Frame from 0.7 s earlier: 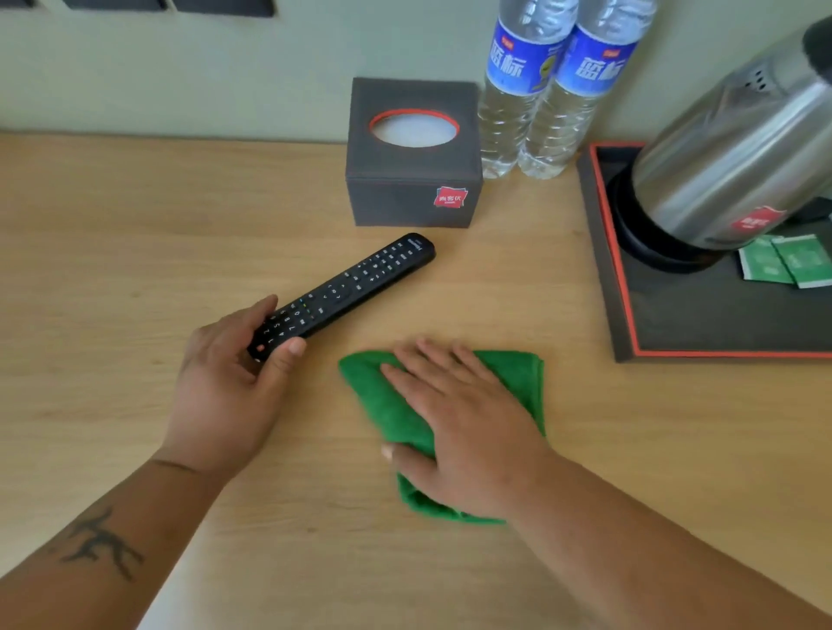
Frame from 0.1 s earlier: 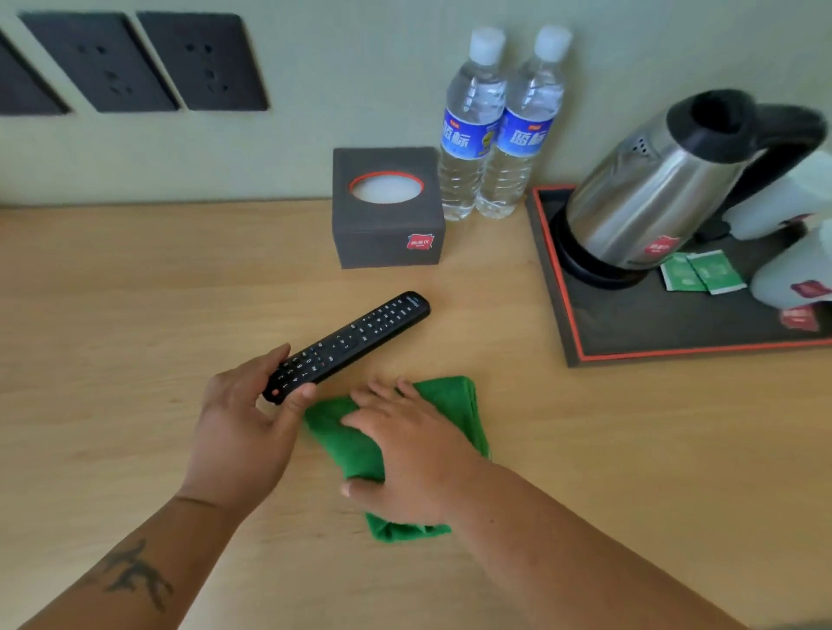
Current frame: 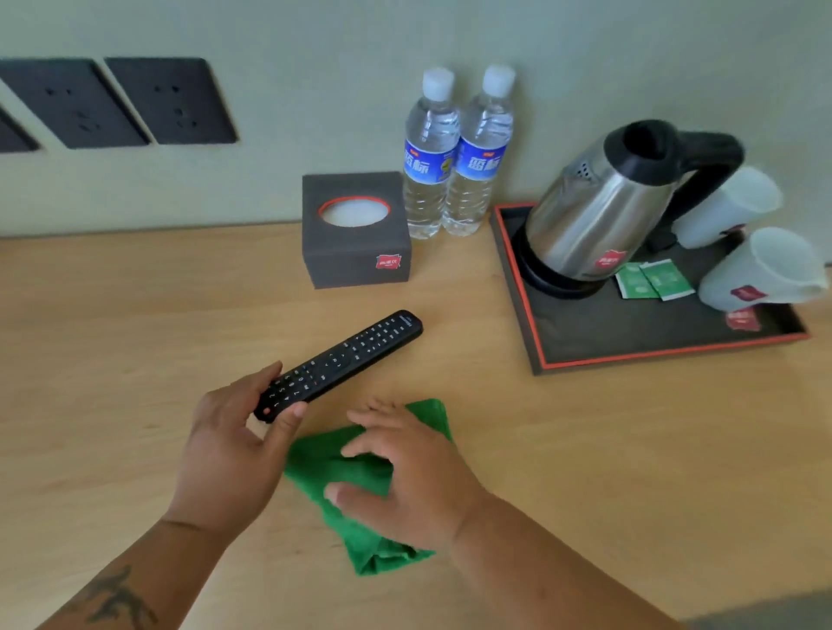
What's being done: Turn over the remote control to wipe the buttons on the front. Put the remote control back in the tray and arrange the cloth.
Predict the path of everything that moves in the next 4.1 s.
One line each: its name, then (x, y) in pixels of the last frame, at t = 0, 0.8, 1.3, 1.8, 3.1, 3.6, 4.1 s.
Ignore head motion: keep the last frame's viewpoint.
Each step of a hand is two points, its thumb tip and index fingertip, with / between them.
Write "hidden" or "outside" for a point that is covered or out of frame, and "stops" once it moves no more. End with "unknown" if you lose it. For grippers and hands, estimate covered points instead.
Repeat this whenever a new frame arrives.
black remote control: (339, 365) (565, 343) (599, 329) stops
green cloth: (370, 481) (384, 499) (384, 499) (384, 499) (270, 391) (243, 333) (235, 277)
left hand: (299, 407)/(276, 364) (535, 379)/(520, 319) (572, 343)/(566, 294) (502, 354)/(493, 328) (180, 373)/(191, 343) (230, 365)/(235, 328) (229, 327)/(226, 272)
right hand: (328, 490)/(335, 448) (660, 319)/(648, 308) (695, 298)/(678, 323) (622, 328)/(604, 318) (305, 357)/(299, 301) (246, 364)/(249, 313) (243, 306)/(250, 269)

